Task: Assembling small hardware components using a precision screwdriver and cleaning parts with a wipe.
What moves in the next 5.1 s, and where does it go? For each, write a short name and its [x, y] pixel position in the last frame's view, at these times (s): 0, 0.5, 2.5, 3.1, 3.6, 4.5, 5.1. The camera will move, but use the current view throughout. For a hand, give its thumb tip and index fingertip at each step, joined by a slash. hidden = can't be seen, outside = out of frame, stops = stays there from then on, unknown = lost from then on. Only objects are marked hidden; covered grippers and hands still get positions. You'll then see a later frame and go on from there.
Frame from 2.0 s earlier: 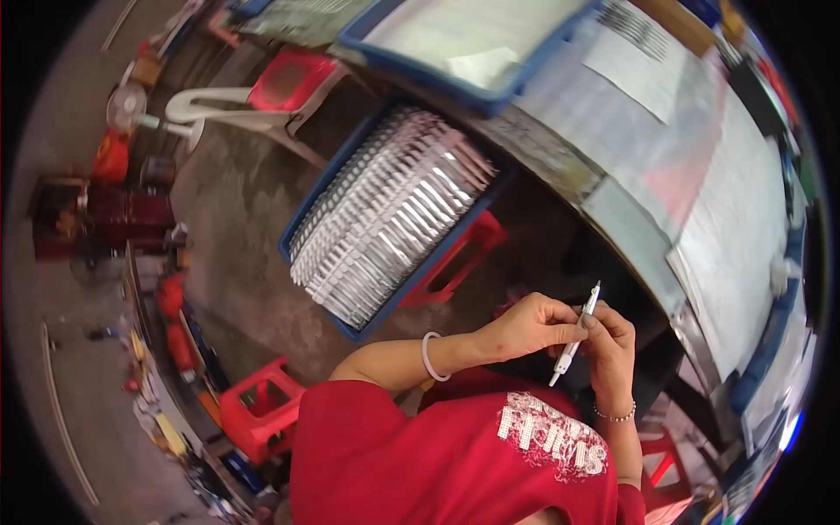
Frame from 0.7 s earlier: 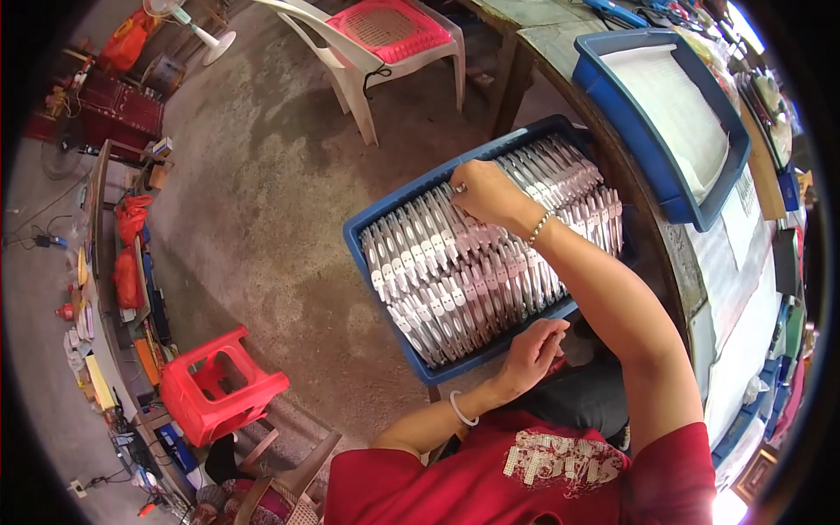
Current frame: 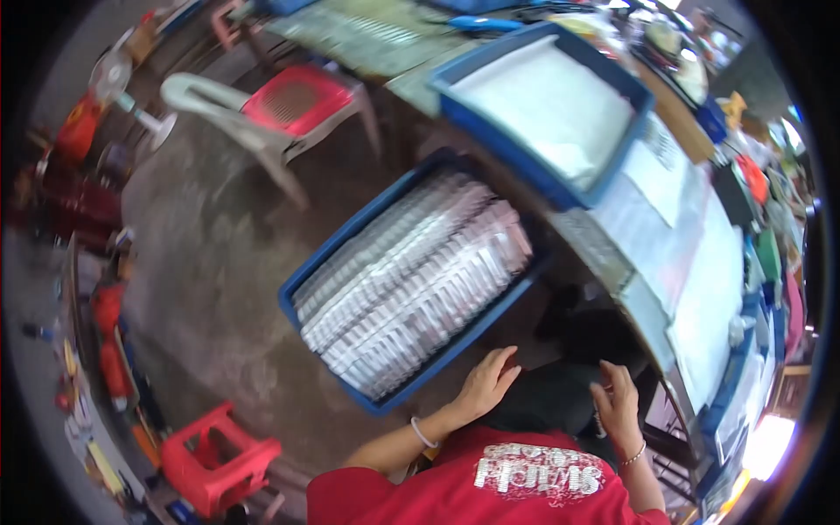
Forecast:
silver drawing compass with white head: hidden hidden [607, 408] [567, 432] [580, 422] [587, 426] [592, 408]
gray and yellow precision screwdriver: [601, 420] [598, 411] [603, 409] [613, 420] [618, 414] [620, 411] [621, 425]
left hand: [515, 369]/[513, 348] [578, 401]/[581, 359] [609, 408]/[610, 403] [570, 433]/[568, 429] [582, 426]/[578, 432] [596, 411]/[592, 438] [596, 413]/[590, 423]
right hand: [593, 392]/[604, 364] [589, 414]/[604, 403] [595, 415]/[598, 408] [617, 409]/[613, 404] [620, 404]/[614, 401] [625, 408]/[615, 399] [614, 432]/[626, 413]

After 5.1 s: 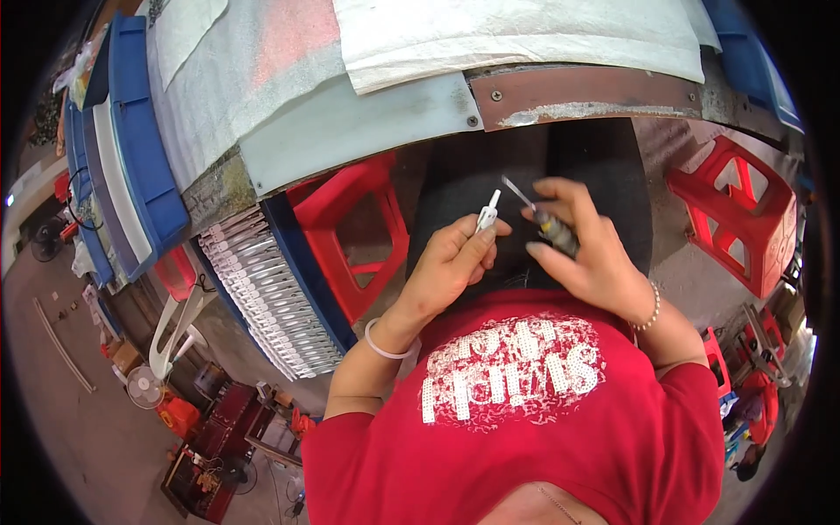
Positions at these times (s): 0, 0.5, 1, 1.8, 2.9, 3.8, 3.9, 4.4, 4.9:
silver drawing compass with white head: [483, 224] [484, 217] [488, 212] [484, 204] [477, 201] stops
gray and yellow precision screwdriver: [545, 220] [523, 230] [517, 226] [533, 223] [523, 230] [516, 218] stops
left hand: [491, 229]/[507, 239] [490, 226]/[503, 234] [493, 222]/[489, 225] [492, 214]/[486, 221] [485, 210]/[492, 225] [488, 212]/[492, 223] [488, 212]/[490, 220] [486, 209]/[485, 215] [486, 209]/[489, 212]
right hand: [538, 242]/[541, 190] [547, 268]/[531, 234] [540, 250]/[530, 231] [541, 248]/[513, 213] [542, 261]/[529, 224] [540, 244]/[527, 216] [536, 244]/[524, 217] [532, 241]/[511, 208] [532, 242]/[504, 206]

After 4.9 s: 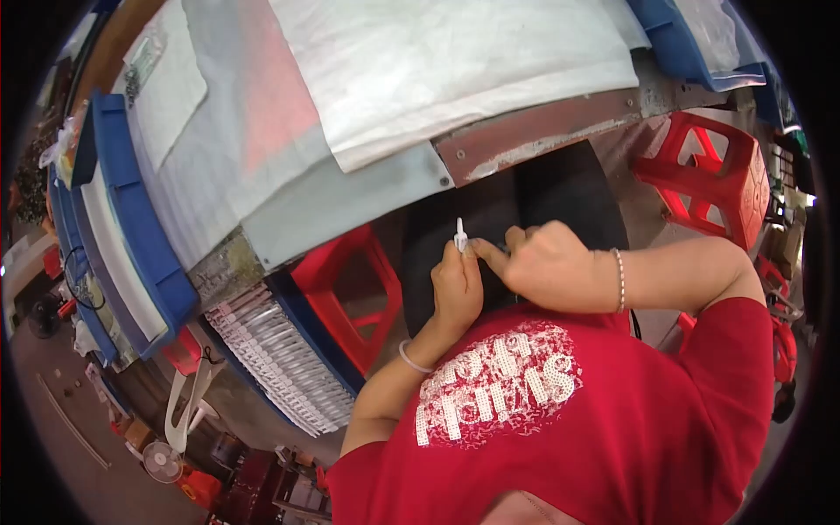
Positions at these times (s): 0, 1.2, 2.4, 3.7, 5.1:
silver drawing compass with white head: [461, 241] [465, 243] [464, 239] [460, 237] [469, 273]
gray and yellow precision screwdriver: [503, 248] [491, 249] [497, 245] hidden [517, 230]
left hand: [470, 246]/[473, 248] [474, 247]/[476, 251] [470, 245]/[478, 254] [470, 241]/[470, 246] [466, 277]/[469, 270]
right hand: [516, 267]/[486, 241] [514, 266]/[503, 248] [524, 269]/[506, 247] [513, 263]/[485, 240] [466, 304]/[483, 314]

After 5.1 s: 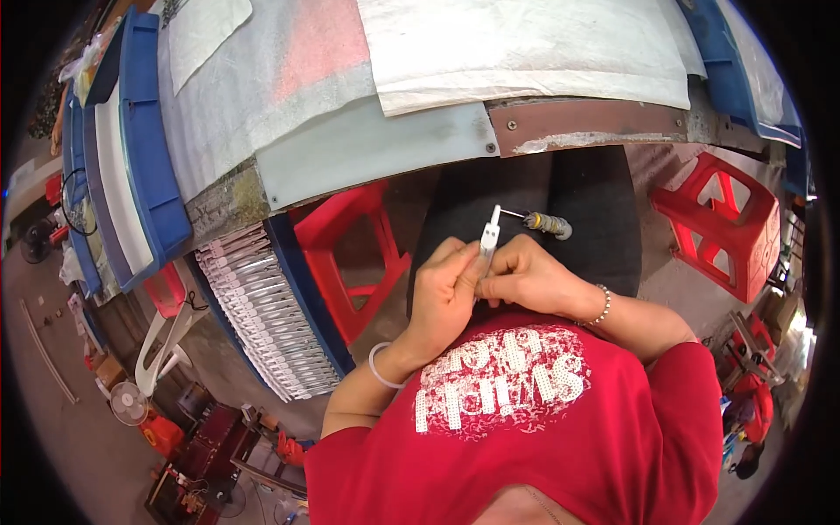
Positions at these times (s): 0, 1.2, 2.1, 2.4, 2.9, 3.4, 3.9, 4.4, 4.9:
silver drawing compass with white head: [484, 257] [468, 277] [459, 271] [457, 277] [454, 279] [451, 254] [444, 252] [453, 263] [458, 241]
left hand: [481, 261]/[485, 255] [465, 279]/[471, 271] [454, 274]/[461, 262] [451, 282]/[456, 271] [453, 281]/[463, 266] [435, 253]/[470, 255] [440, 253]/[455, 258] [454, 269]/[472, 259] [465, 261]/[457, 239]
right hand: [476, 289]/[490, 303] [460, 303]/[477, 315] [449, 297]/[459, 310] [446, 304]/[462, 317] [449, 307]/[464, 319] [486, 276]/[483, 290] [631, 166]/[622, 152] unknown

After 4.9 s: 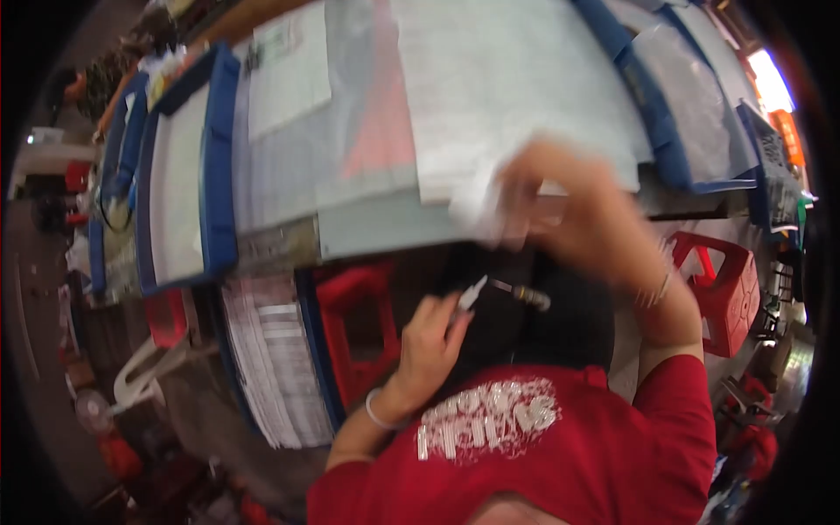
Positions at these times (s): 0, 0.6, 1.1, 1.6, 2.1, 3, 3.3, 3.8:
silver drawing compass with white head: [465, 302] hidden hidden hidden hidden [441, 352] [428, 349] [426, 351]
crumpled white wipe: [483, 203] [473, 339] [474, 348] [475, 356] [460, 358] [461, 350] [480, 337] [480, 335]
left hand: [468, 319]/[464, 300] [462, 347]/[462, 332] [450, 356]/[456, 338] [462, 358]/[469, 369] [438, 360]/[442, 345] [442, 368]/[445, 365] [424, 357]/[418, 343] [427, 358]/[426, 343]
right hand: [522, 193]/[512, 172] [492, 326]/[488, 316] [488, 336]/[491, 328] [490, 340]/[483, 325] [475, 343]/[462, 333] [470, 359]/[457, 346] [474, 344]/[459, 331] [459, 347]/[450, 338]

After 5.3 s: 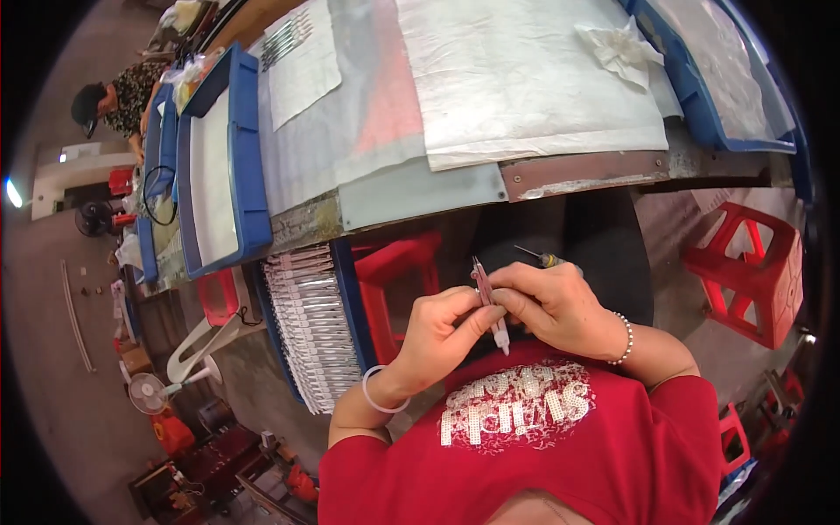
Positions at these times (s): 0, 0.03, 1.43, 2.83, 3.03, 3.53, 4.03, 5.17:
silver drawing compass with white head: [490, 302] [493, 306] [508, 317] [543, 141] [546, 154] [491, 220] [304, 337] hidden
left hand: [494, 312]/[499, 304] [497, 313]/[501, 307] [503, 311]/[516, 326] [545, 143]/[557, 164] [547, 157]/[559, 175] [469, 225]/[489, 223] [438, 326]/[437, 317] [471, 336]/[476, 330]
right hand: [502, 292]/[493, 284] [506, 291]/[500, 283] [504, 279]/[508, 282] [536, 97]/[532, 111] [538, 107]/[532, 121] [483, 186]/[479, 194] [290, 335]/[283, 319] [272, 340]/[274, 339]

